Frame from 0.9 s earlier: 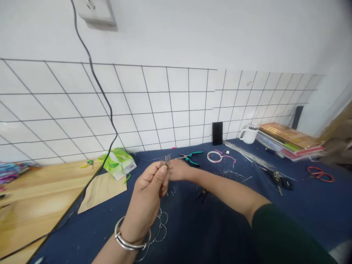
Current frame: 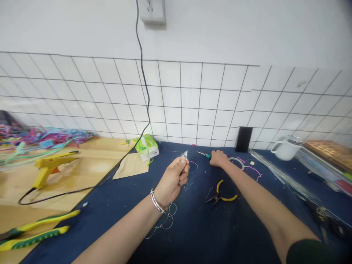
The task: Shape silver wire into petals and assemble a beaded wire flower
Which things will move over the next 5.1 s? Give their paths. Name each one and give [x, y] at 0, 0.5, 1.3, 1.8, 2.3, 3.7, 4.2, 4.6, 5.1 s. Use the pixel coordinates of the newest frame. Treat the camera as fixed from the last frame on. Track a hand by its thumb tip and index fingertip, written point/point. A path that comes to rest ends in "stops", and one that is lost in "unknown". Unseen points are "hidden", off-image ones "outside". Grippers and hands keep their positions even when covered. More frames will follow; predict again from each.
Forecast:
teal-handled pliers: [208, 156] [226, 163] [219, 170] [213, 174] [210, 174] [214, 172] stops
bundle of short silver wires: [184, 156] [194, 162] [203, 170] [203, 172] stops
left hand: [187, 159]/[189, 163] [195, 166]/[197, 172] [202, 174]/[204, 180] [202, 175]/[207, 181] [202, 176]/[205, 183] [202, 176]/[203, 183] [203, 176]/[205, 182] stops
right hand: [211, 157]/[212, 154] [222, 171]/[214, 164] [218, 194]/[210, 179] [218, 194]/[207, 182] [214, 194]/[206, 184] [209, 184]/[212, 185] [214, 187]/[210, 185] [214, 195]/[207, 187] [214, 193]/[210, 187]

